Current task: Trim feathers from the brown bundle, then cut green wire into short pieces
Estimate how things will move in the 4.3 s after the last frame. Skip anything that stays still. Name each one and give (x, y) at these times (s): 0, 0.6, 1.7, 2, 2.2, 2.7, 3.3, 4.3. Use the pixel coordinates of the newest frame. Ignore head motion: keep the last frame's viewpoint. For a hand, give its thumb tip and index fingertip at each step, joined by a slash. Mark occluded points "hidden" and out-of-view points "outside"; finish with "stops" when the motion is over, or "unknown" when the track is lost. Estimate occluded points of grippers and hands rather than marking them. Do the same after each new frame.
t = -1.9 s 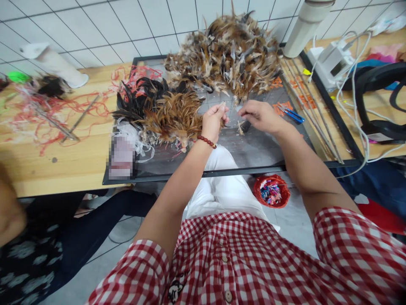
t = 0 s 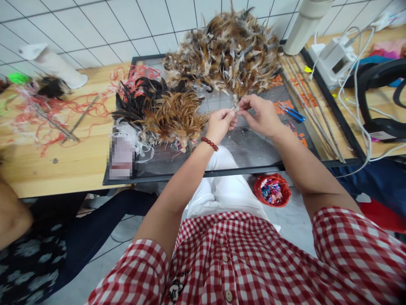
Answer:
left hand: (240, 107)/(236, 116) (242, 108)/(237, 118) (242, 109)/(240, 104) (242, 112)/(242, 111) (240, 113)/(242, 116) (236, 116)/(240, 118) (237, 113)/(241, 114) (240, 111)/(240, 120)
right hand: (238, 113)/(236, 109) (239, 111)/(233, 105) (244, 99)/(246, 105) (237, 108)/(238, 113) (235, 108)/(239, 114) (234, 110)/(237, 115) (286, 121)/(286, 124) (238, 104)/(233, 106)

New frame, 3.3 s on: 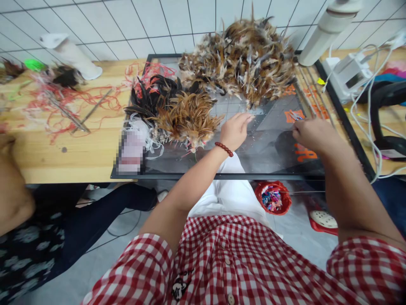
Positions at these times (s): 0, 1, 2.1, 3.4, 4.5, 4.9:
small brown feather tuft: (254, 114) (250, 115) (249, 115) (247, 119) (244, 121) (248, 126)
left hand: (249, 119)/(252, 120) (251, 117)/(250, 125) (251, 115)/(248, 125) (249, 113)/(246, 123) (240, 122)/(244, 126) (252, 132)/(248, 139)
right hand: (295, 130)/(294, 133) (251, 109)/(246, 111) (247, 115)/(252, 116) (250, 123)/(246, 128) (247, 124)/(242, 127) (247, 122)/(247, 126)

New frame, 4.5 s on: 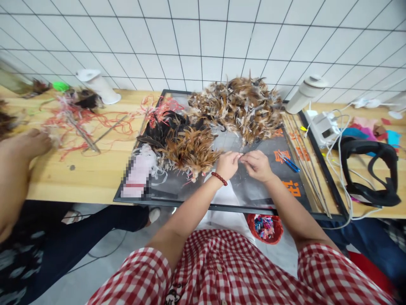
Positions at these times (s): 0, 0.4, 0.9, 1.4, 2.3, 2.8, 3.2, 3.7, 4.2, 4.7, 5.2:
left hand: (238, 156)/(241, 160) (248, 167)/(244, 172) (252, 161)/(247, 168) (244, 150)/(241, 155) (240, 153)/(240, 154) (242, 155)/(244, 157) (239, 154)/(240, 156) (239, 149)/(236, 151) (242, 159)/(240, 165) (240, 158)/(240, 163) (241, 155)/(241, 156)
right hand: (244, 161)/(239, 162) (243, 159)/(244, 162) (244, 157)/(245, 158) (240, 159)/(238, 156) (247, 153)/(245, 153) (248, 150)/(247, 152) (247, 151)/(246, 153) (246, 152)/(243, 155) (240, 157)/(240, 159) (243, 153)/(241, 154) (244, 154)/(243, 159)

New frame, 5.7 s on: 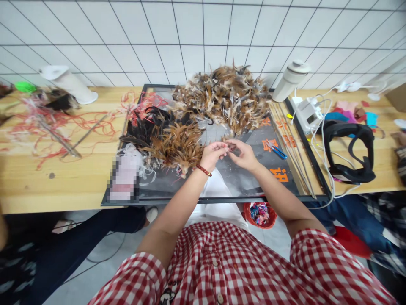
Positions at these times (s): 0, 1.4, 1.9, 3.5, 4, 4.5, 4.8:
ball of green wire: (25, 86) hidden hidden hidden (113, 166) (143, 141) (206, 147)
left hand: (229, 149)/(226, 147) (226, 145)/(227, 146) (226, 142)/(223, 145) unknown
right hand: (227, 153)/(225, 143) (229, 145)/(228, 147) (232, 143)/(232, 146) (236, 148)/(235, 138) (236, 145)/(237, 137) (238, 137)/(241, 129) (212, 163)/(204, 136)

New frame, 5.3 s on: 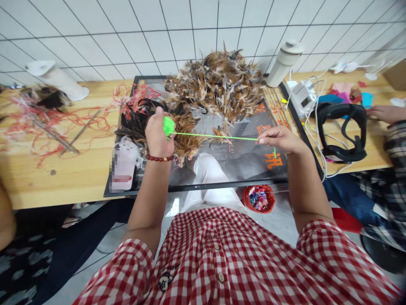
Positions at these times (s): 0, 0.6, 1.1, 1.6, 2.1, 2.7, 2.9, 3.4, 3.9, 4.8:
ball of green wire: (168, 127) (210, 147) (199, 156) stops
blue-handled snips: (270, 135) (270, 135) (266, 143) (254, 148) (256, 143) (274, 140) (256, 151) (238, 152) (236, 152) (244, 143)
left hand: (159, 100)/(167, 116) (212, 151)/(212, 144) (233, 148)/(232, 147) (214, 131)/(214, 135) (186, 122)/(196, 122) (232, 141)/(231, 146) (230, 141)/(231, 140) (228, 145)/(229, 147) (228, 147)/(230, 148) (240, 139)/(235, 146)
right hand: (258, 141)/(258, 141) (270, 138)/(274, 133) (259, 142)/(262, 140) (252, 151)/(252, 151) (253, 146)/(254, 147) (268, 141)/(271, 143) (253, 154)/(259, 151) (238, 155)/(243, 155) (235, 155)/(241, 155) (234, 146)/(238, 143)

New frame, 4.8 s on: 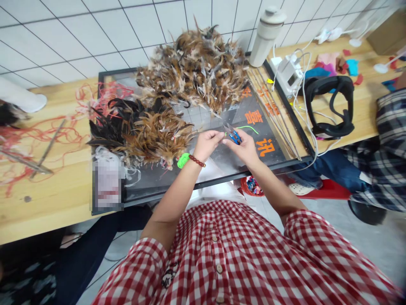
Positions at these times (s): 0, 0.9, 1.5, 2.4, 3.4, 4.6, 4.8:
blue-handled snips: (233, 135) (238, 147) (235, 133) (228, 143) (265, 117) (252, 114) (255, 119)
left hand: (228, 131)/(224, 139) (217, 137)/(218, 141) (219, 139)/(219, 143) (217, 140)/(218, 144) (214, 136)/(214, 138) stops
right hand: (222, 140)/(227, 136) (235, 150)/(235, 141) (231, 136)/(230, 137) (227, 146)/(227, 140) (257, 119)/(259, 121) (242, 120)/(248, 120) (249, 124)/(255, 121)

